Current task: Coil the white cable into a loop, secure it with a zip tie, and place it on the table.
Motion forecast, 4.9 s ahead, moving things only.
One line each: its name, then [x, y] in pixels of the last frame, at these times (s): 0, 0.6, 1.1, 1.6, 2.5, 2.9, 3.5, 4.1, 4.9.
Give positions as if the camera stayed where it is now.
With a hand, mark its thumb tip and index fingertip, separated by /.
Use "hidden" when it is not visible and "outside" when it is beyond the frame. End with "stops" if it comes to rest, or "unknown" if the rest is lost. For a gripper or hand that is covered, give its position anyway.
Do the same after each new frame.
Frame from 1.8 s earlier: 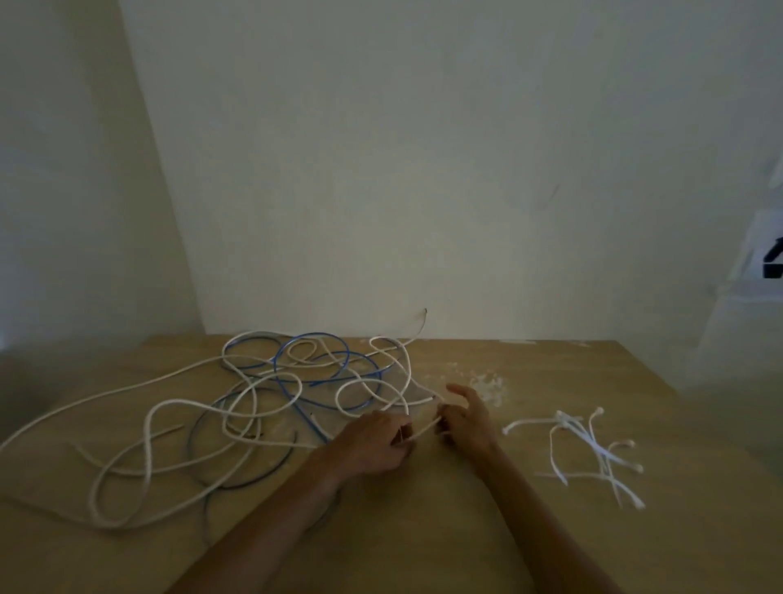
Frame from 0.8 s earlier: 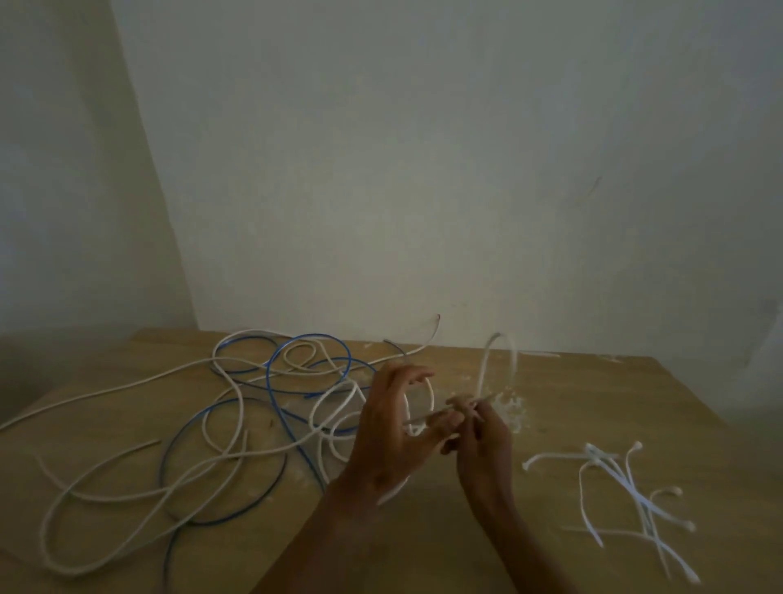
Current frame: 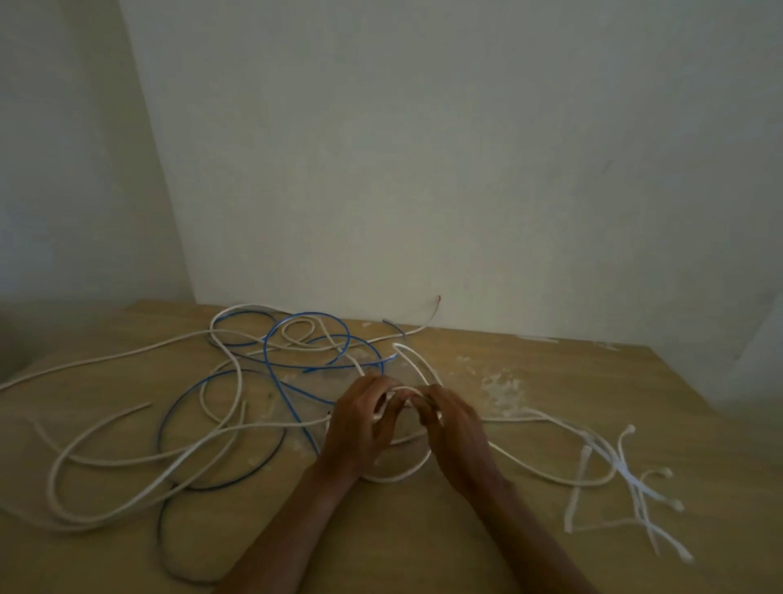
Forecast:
white cable: [414, 404] [435, 394] [434, 396] [429, 389] [425, 404] [439, 398] [412, 388] [413, 404] [400, 384]
left hand: [402, 389]/[403, 390] [382, 374]/[381, 384] [409, 389]/[389, 400] [369, 365]/[371, 384] [414, 398]/[421, 388] [376, 377]/[363, 394] [321, 369]/[327, 379] [397, 377]/[399, 413] [343, 363]/[366, 369]
right hand: [418, 396]/[414, 397] [543, 376]/[530, 371] [488, 373]/[477, 387] [476, 382]/[552, 360] [410, 398]/[444, 341] [504, 367]/[496, 368] [372, 415]/[374, 418] [419, 358]/[414, 361] [368, 403]/[347, 382]

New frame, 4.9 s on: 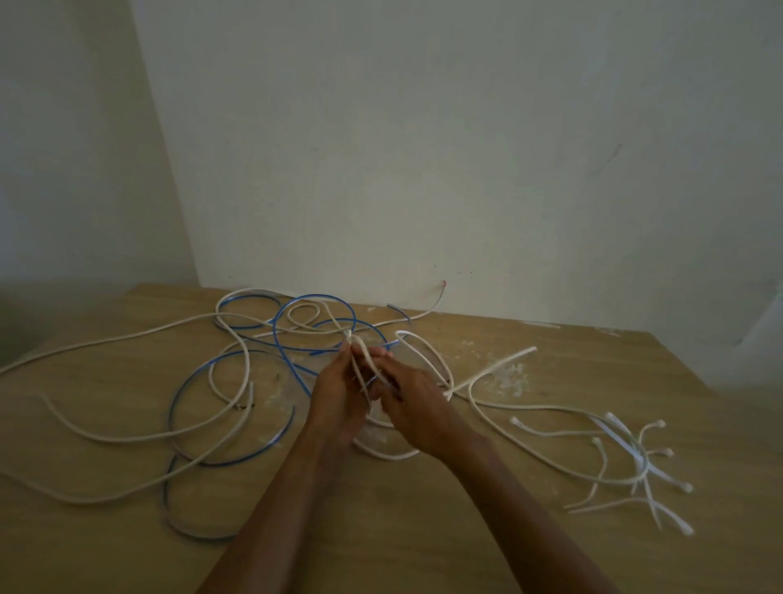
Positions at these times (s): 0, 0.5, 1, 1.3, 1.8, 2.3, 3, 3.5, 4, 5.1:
white cable: [410, 365] [400, 384] [393, 384] [395, 382] [402, 386] [405, 387] [417, 390] [384, 387] [406, 387] [389, 373]
left hand: [353, 344]/[376, 350] [329, 343]/[336, 355] [305, 333]/[323, 340] [315, 338]/[321, 362] [339, 342]/[343, 364] [392, 354]/[415, 378] [391, 354]/[405, 383] [309, 348]/[314, 372] [354, 349]/[353, 373] [337, 342]/[349, 359]
right hand: [378, 383]/[358, 363] [378, 405]/[388, 410] [430, 386]/[455, 415] [458, 378]/[463, 394] [487, 364]/[486, 374] [403, 381]/[398, 363] [435, 364]/[438, 375] [442, 384]/[446, 383] [458, 367]/[469, 342] [479, 322]/[470, 311]

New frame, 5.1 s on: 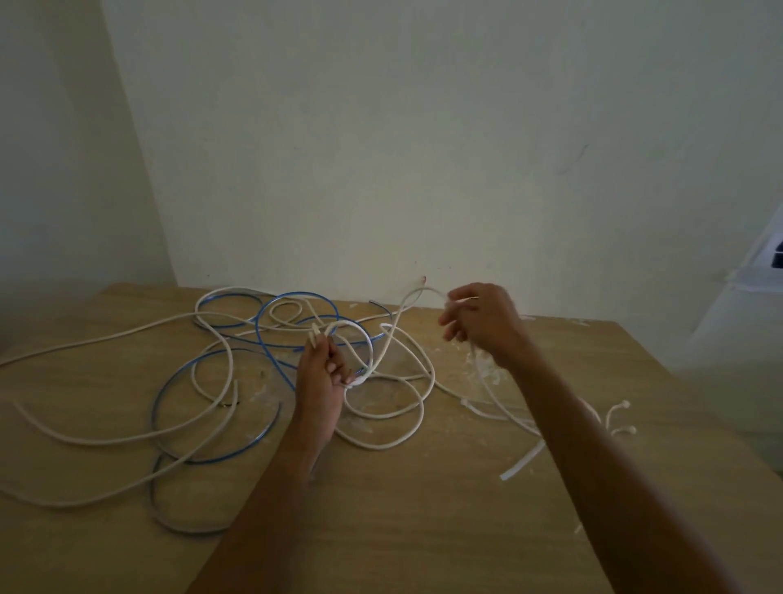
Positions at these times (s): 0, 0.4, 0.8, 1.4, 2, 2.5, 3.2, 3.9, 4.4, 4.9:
white cable: [373, 365] [382, 360] [385, 379] [360, 373] [343, 365] [381, 370] [386, 387] [386, 387] [392, 396] [383, 390]
left hand: [322, 336]/[335, 353] [346, 335]/[366, 356] [344, 335]/[356, 364] [302, 341]/[309, 359] [265, 338]/[283, 353] [349, 328]/[367, 349] [390, 346]/[385, 364] [365, 357]/[365, 369] [364, 340]/[381, 371] [348, 340]/[359, 356]
right hand: [458, 314]/[450, 303] [358, 390]/[347, 372] [410, 339]/[395, 333] [383, 443]/[379, 434] [465, 338]/[479, 343] [402, 324]/[387, 323] [389, 347]/[367, 319] [406, 349]/[402, 340] [409, 347]/[403, 350] [422, 347]/[398, 358]

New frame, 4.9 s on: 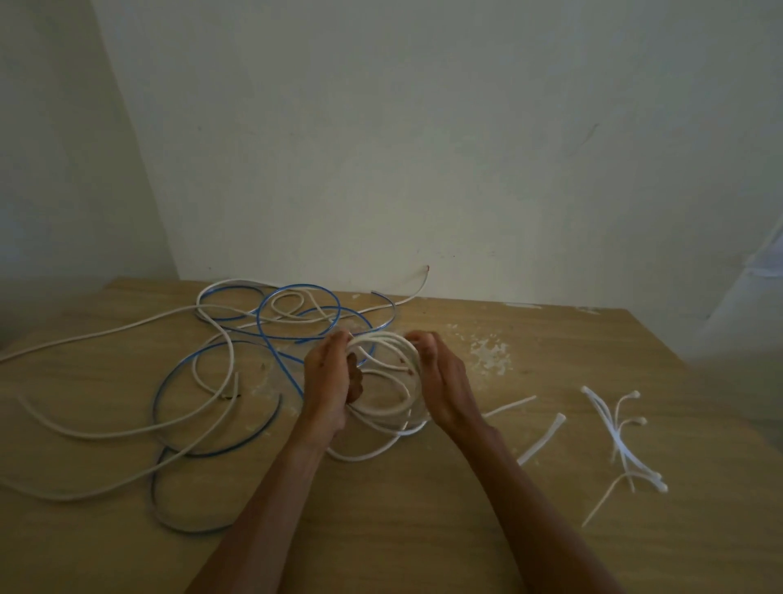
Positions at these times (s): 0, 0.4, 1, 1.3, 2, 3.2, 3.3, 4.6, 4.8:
white cable: [383, 382] [358, 369] [339, 356] [345, 357] [334, 348] [401, 374] [401, 381] [410, 409] [412, 408]
left hand: [347, 331]/[358, 348] [297, 332]/[309, 356] [274, 342]/[280, 364] [285, 337]/[290, 360] [276, 338]/[283, 359] [365, 330]/[374, 361] [358, 329]/[373, 364] [374, 338]/[364, 315] [385, 343]/[368, 312]
right hand: [422, 337]/[399, 349] [454, 407]/[432, 401] [525, 317]/[512, 331] [511, 304]/[490, 310] [452, 342]/[483, 354] [409, 347]/[409, 330] [417, 345]/[410, 330] [388, 362]/[378, 354] [391, 364]/[384, 359]

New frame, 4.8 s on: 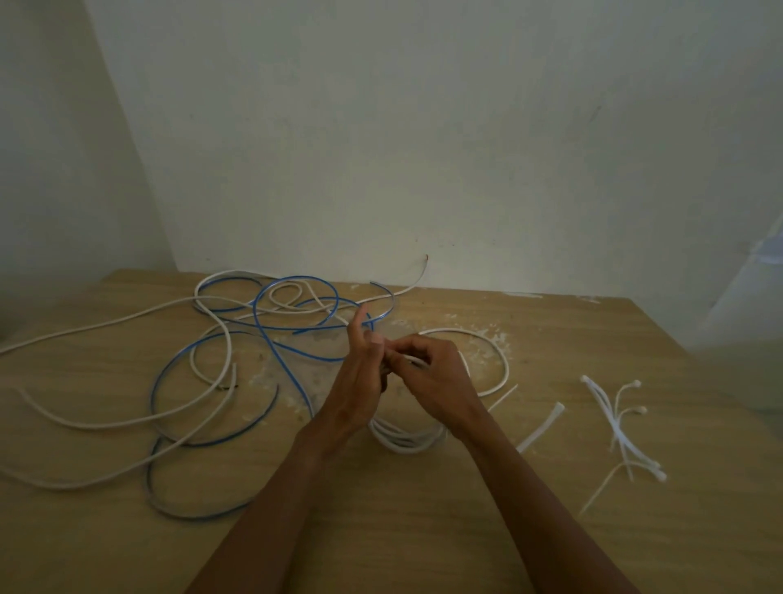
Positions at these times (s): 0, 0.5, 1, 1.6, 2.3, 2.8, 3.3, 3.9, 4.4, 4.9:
white cable: [409, 398] [412, 388] [352, 353] [366, 352] [359, 347] [377, 370] [382, 364] [396, 369] [382, 358] [342, 329]
left hand: [380, 332]/[364, 301] [387, 333]/[391, 368] [312, 320]/[312, 343] [322, 323]/[320, 347] [320, 324]/[321, 348] [344, 306]/[374, 338] [355, 320]/[365, 341] [380, 356]/[397, 368] [331, 314]/[344, 351] [289, 318]/[309, 341]
right hand: [387, 354]/[380, 349] [419, 326]/[411, 331] [444, 331]/[452, 342] [494, 284]/[488, 292] [470, 262]/[458, 261] [369, 321]/[343, 312] [410, 329]/[403, 335] [428, 328]/[421, 311] [416, 332]/[416, 326] [485, 332]/[476, 333]

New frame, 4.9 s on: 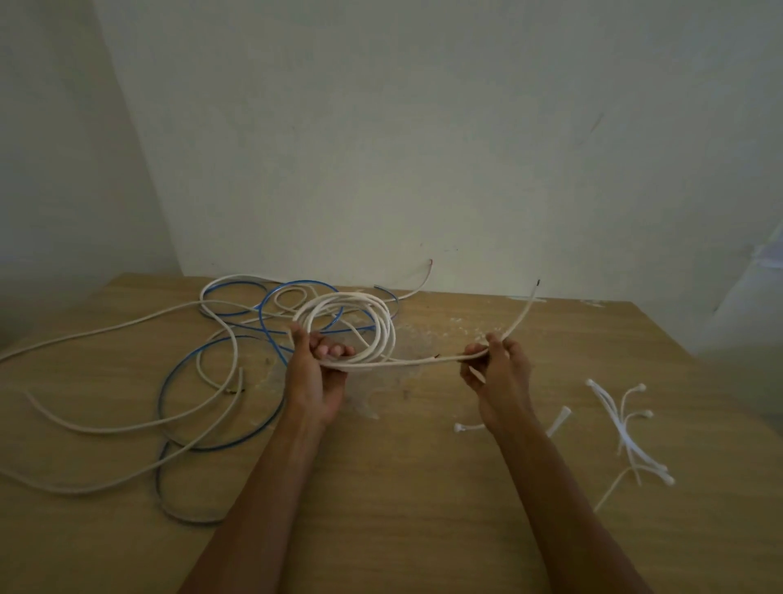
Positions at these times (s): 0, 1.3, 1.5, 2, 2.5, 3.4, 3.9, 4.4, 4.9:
white cable: [349, 333] [406, 394] [404, 410] [414, 413] [420, 408] [382, 382] [399, 393] [417, 402] [420, 401]
white zip tie: [480, 425] [480, 425] [480, 425] [480, 425] [480, 425] [429, 388] [392, 362] [425, 358] [427, 364]
left hand: [296, 323]/[317, 345] [337, 317]/[398, 368] [396, 352]/[400, 378] [410, 353]/[407, 392] [409, 353]/[411, 394] [341, 357]/[351, 363] [380, 347]/[385, 370] [413, 344]/[423, 348] [413, 349]/[420, 342]
right hand: [491, 336]/[482, 337] [427, 353]/[412, 341] [421, 361]/[401, 339] [422, 366]/[430, 362] [431, 363]/[438, 360] [437, 377]/[436, 371] [408, 370]/[413, 383] [423, 362]/[428, 352] [423, 365]/[418, 371]

